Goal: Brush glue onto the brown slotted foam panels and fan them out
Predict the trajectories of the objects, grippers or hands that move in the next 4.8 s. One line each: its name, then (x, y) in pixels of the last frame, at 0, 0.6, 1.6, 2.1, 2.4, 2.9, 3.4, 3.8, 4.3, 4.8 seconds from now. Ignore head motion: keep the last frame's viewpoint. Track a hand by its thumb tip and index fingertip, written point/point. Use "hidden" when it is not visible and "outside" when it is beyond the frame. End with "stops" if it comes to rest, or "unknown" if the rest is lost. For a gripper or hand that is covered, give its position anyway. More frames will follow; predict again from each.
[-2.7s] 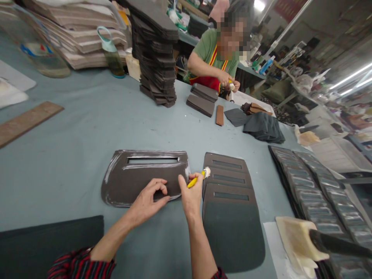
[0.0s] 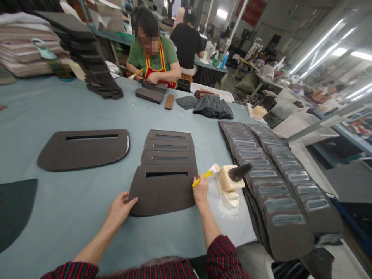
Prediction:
brown slotted foam panel: (163, 191) (165, 188) (168, 185) stops

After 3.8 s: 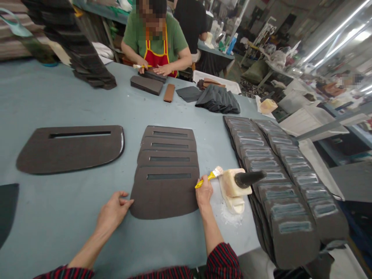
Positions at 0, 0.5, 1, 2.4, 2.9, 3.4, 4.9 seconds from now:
yellow-handled glue brush: (209, 177) (209, 178) (209, 177) (185, 185) (126, 205) (191, 197) (208, 191)
brown slotted foam panel: (165, 193) (165, 192) (164, 193) (163, 182) stops
black fabric sheet: (7, 209) (7, 209) (7, 209) hidden (40, 269) (134, 232) (160, 212)
left hand: (131, 199)/(126, 196) (131, 199)/(126, 196) (130, 197)/(126, 196) outside (66, 244)/(60, 239) (110, 222)/(107, 220) (129, 211)/(126, 207)
right hand: (200, 180)/(200, 180) (200, 180)/(200, 180) (200, 180)/(200, 180) (168, 193)/(173, 194) (121, 226)/(112, 223) (187, 209)/(181, 204) (202, 197)/(198, 196)

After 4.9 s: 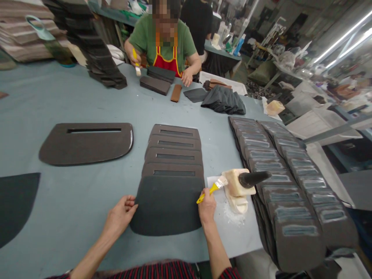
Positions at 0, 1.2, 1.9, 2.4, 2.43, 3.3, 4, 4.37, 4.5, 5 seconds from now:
yellow-handled glue brush: (212, 189) (213, 179) (214, 178) (214, 177) (214, 177) (212, 174) (19, 137) (44, 112) (75, 112) (125, 132)
black fabric sheet: (167, 205) (169, 201) (169, 200) (170, 200) (170, 200) (66, 149) stops
left hand: (138, 204)/(135, 200) (145, 186)/(139, 183) (145, 186)/(139, 183) (145, 186)/(140, 183) (145, 186)/(140, 183) (136, 181)/(137, 185) (76, 162)/(79, 153) (73, 164)/(81, 154) (70, 165)/(82, 153) (74, 163)/(83, 153)
right hand: (206, 195)/(202, 194) (204, 180)/(203, 181) (204, 177)/(204, 179) (205, 178)/(204, 178) (205, 178)/(204, 178) (196, 174)/(201, 174) (13, 133)/(23, 135) (38, 107)/(51, 111) (69, 108)/(81, 114) (123, 127)/(128, 132)

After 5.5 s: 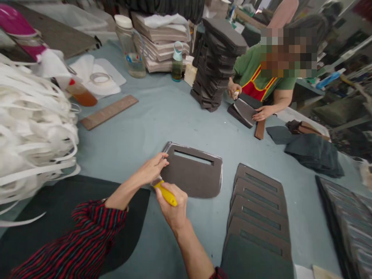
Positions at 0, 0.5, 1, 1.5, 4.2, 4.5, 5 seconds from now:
yellow-handled glue brush: (164, 192) (234, 214) (182, 160) (191, 156) outside outside outside
brown slotted foam panel: (189, 171) (189, 171) (189, 171) (189, 171) outside outside outside
left hand: (166, 158)/(168, 157) (167, 163)/(168, 160) (188, 189)/(192, 178) (190, 188)/(192, 178) outside outside outside
right hand: (159, 192)/(159, 187) (231, 214)/(231, 210) (181, 158)/(180, 157) (192, 155)/(190, 153) outside outside outside

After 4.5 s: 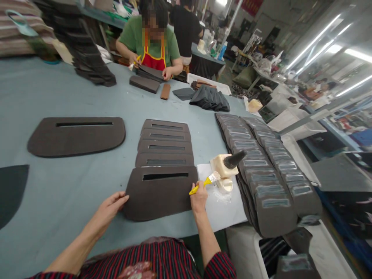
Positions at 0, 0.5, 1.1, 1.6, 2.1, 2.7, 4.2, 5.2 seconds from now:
left hand: (132, 196)/(132, 196) (134, 191)/(130, 193) (133, 192)/(129, 187) (130, 193)/(132, 187) (132, 194)/(132, 188) (132, 193)/(131, 187) (136, 195)/(130, 187) (135, 193)/(129, 190)

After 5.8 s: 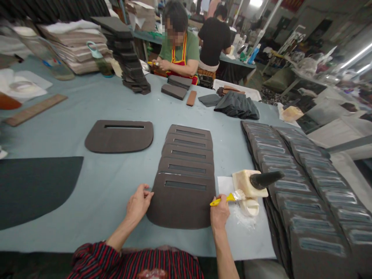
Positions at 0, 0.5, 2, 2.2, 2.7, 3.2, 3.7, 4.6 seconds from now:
left hand: (151, 192)/(149, 188) (152, 192)/(148, 187) (151, 192)/(148, 189) (151, 192)/(148, 189) (151, 191)/(148, 191) (153, 193)/(151, 194) (153, 192)/(151, 192) (164, 193)/(164, 185)

